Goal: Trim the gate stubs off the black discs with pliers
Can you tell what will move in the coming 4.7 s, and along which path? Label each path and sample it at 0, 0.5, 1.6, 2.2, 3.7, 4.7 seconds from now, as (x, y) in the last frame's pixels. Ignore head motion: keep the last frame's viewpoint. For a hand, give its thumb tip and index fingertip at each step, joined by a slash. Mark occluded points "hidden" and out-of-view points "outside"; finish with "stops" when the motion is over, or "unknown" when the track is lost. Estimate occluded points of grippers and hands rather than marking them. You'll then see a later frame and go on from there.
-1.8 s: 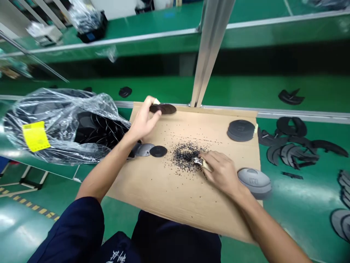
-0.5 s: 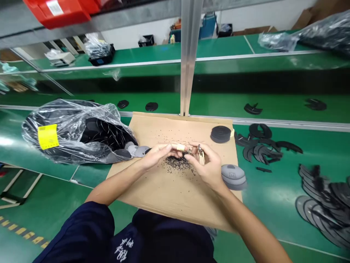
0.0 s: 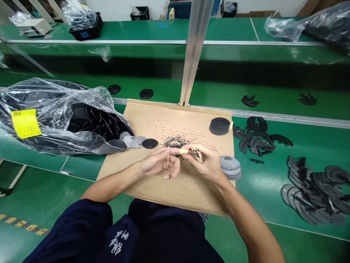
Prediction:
cutting pliers with cream handles: (197, 155) (201, 152) (197, 159) (187, 151) (189, 153) (170, 138)
black oval disc: (150, 143) (150, 143) (150, 143) (147, 140) (180, 100) (134, 138)
bunch of curved black plastic pieces: (250, 101) (250, 101) (250, 101) (250, 101) (188, 109) (137, 143)
left hand: (170, 145)/(191, 157) (163, 142)/(194, 154) (166, 172)/(198, 150) (148, 144)/(150, 138) (188, 100)/(186, 99) (134, 133)/(148, 135)
right hand: (181, 154)/(180, 151) (181, 155)/(183, 148) (184, 158)/(182, 158) (184, 153)/(183, 145) (192, 154)/(187, 148) (163, 132)/(160, 134)

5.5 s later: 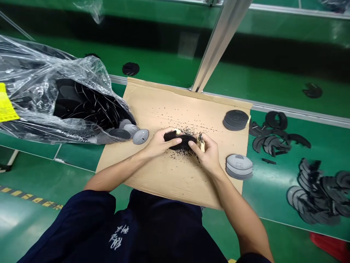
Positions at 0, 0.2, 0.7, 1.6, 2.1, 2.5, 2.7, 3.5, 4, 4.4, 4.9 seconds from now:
cutting pliers with cream handles: (201, 142) (202, 143) (202, 138) (209, 137) (210, 139) (217, 140) (213, 141) (209, 140) (207, 145) (202, 147) (199, 150)
black oval disc: (185, 140) (186, 139) (182, 137) (188, 136) (192, 137) (200, 136) (197, 138) (191, 139) (187, 142) (184, 142) (180, 142)
bunch of curved black plastic pieces: (178, 141) (178, 141) (133, 128) (123, 147) (155, 134) (153, 130) (175, 140) (176, 140) (180, 142) stops
left hand: (185, 138)/(181, 135) (183, 135)/(180, 135) (136, 111)/(140, 109) (135, 137)/(134, 125) (161, 126)/(160, 116) (158, 117)/(154, 109) (172, 128)/(174, 126) (179, 126)/(185, 136) (189, 149)/(187, 141) stops
right hand: (188, 139)/(193, 143) (188, 139)/(193, 139) (186, 136)/(195, 135) (191, 139)/(200, 132) (195, 140)/(201, 133) (202, 138)/(206, 134) (200, 138)/(203, 137) (195, 139)/(197, 137) (191, 144)/(194, 142) (186, 147)/(191, 140) (188, 146)/(186, 143)

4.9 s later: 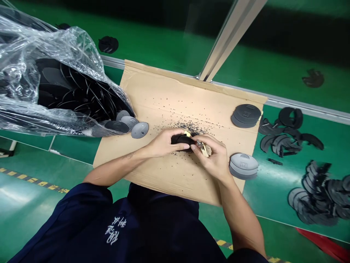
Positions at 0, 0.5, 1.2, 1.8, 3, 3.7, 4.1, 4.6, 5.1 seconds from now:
cutting pliers with cream handles: (203, 148) (205, 147) (207, 151) (200, 158) (202, 153) (201, 156) (204, 155) (205, 147) (197, 148)
black oval disc: (183, 140) (184, 140) (182, 142) (182, 145) (184, 147) (184, 150) (182, 148) (179, 143) (179, 146)
bunch of curved black plastic pieces: (182, 141) (183, 141) (182, 142) (182, 145) (184, 147) (184, 150) (182, 148) (179, 143) (179, 146)
left hand: (191, 145)/(190, 139) (192, 145)/(190, 138) (191, 146)/(195, 138) (188, 149)/(194, 142) (191, 152)/(195, 144) (189, 155)/(193, 148) (186, 164)/(195, 139) (190, 149)/(194, 140) (188, 151)/(196, 142)
right hand: (192, 144)/(190, 140) (194, 142)/(192, 139) (191, 146)/(196, 140) (193, 149)/(190, 149) (188, 149)/(190, 148) (186, 151)/(189, 150) (187, 152)/(191, 149) (198, 143)/(195, 139) (196, 144)/(193, 140)

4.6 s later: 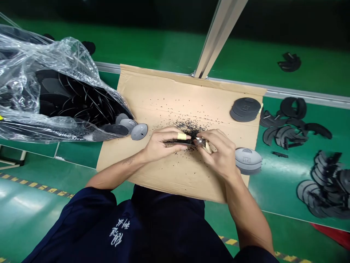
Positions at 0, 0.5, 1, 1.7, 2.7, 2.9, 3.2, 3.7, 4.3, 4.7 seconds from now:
cutting pliers with cream handles: (204, 144) (197, 145) (201, 139) (203, 148) (200, 143) (201, 144) (201, 145) (201, 144) (213, 135) (214, 136)
black oval disc: (178, 142) (177, 145) (180, 142) (187, 135) (185, 146) (185, 147) (186, 148) (186, 147) (180, 121) (166, 60)
bunch of curved black plastic pieces: (178, 142) (177, 145) (180, 142) (187, 135) (185, 146) (185, 147) (186, 148) (186, 147) (180, 121) (166, 60)
left hand: (189, 147)/(192, 138) (187, 149)/(194, 139) (189, 146)/(195, 137) (185, 138)/(185, 126) (184, 141)/(191, 137) (182, 140)/(192, 138) (183, 140)/(193, 138) (185, 142)/(193, 138) (188, 116)/(195, 117) (167, 60)/(172, 54)
right hand: (197, 140)/(194, 137) (195, 142)/(192, 138) (200, 136)/(197, 137) (190, 152)/(188, 135) (202, 146)/(196, 132) (201, 147)/(198, 133) (200, 148)/(198, 135) (202, 145)/(200, 136) (211, 136)/(213, 126) (213, 136)/(214, 124)

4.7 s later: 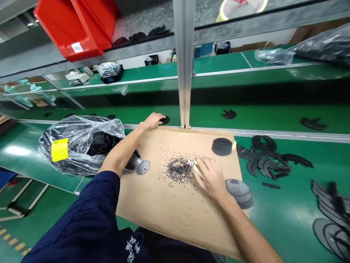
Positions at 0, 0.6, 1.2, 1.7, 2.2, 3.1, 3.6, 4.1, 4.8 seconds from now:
cutting pliers with cream handles: (195, 167) (186, 177) (189, 175) (196, 175) (194, 162) (195, 167) (191, 170) (188, 173) (189, 179)
black oval disc: (163, 120) (153, 120) stops
bunch of curved black plastic pieces: (163, 120) (153, 120) stops
dark grey oval disc: (143, 167) (143, 167) hidden hidden (145, 162) (167, 162) (171, 172) (173, 172) (172, 175)
bunch of curved black plastic pieces: (229, 114) (229, 114) (224, 119) (183, 168) (183, 166) (184, 168) (180, 170) (177, 171) (173, 173)
left hand: (162, 121)/(165, 118) (215, 127)/(218, 131) (218, 117)/(221, 117) (172, 164)/(172, 166) (146, 161)/(147, 164) (169, 163)/(166, 155) (172, 167)/(174, 159) (172, 165)/(173, 161) (176, 177)/(177, 168)
right hand: (194, 167)/(194, 158) (192, 176)/(189, 172) (196, 173)/(192, 173) (189, 171)/(189, 170) (182, 164)/(186, 163) (184, 167)/(187, 168) (179, 170)/(181, 167) (176, 172)/(177, 167) (177, 176)/(179, 175)

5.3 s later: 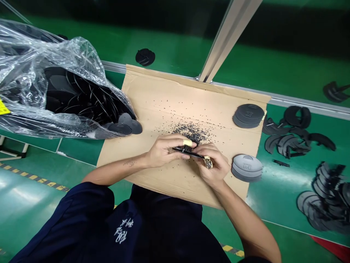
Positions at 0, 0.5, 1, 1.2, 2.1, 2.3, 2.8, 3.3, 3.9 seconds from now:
cutting pliers with cream handles: (208, 162) (203, 158) (202, 159) (204, 157) (198, 150) (197, 150) (198, 155) (213, 148) (201, 150)
dark grey oval disc: (187, 152) (187, 151) (185, 153) (185, 152) (178, 149) (177, 149) (185, 148) (188, 142) (187, 150)
bunch of curved black plastic pieces: (187, 152) (187, 151) (185, 153) (185, 152) (178, 149) (177, 149) (185, 148) (188, 142) (187, 150)
left hand: (191, 157)/(197, 145) (188, 154)/(196, 145) (189, 155)/(192, 149) (191, 160)/(194, 147) (188, 154)/(191, 146) (187, 154)/(191, 146) (186, 146)/(189, 144) (185, 145)/(191, 138) (182, 146)/(190, 144)
right hand: (193, 153)/(195, 153) (192, 152)/(192, 151) (191, 152)/(191, 152) (188, 153)/(190, 152) (200, 146)/(195, 142) (200, 146)/(193, 145) (197, 149)/(193, 149) (212, 144)/(206, 139) (204, 146)/(197, 140)

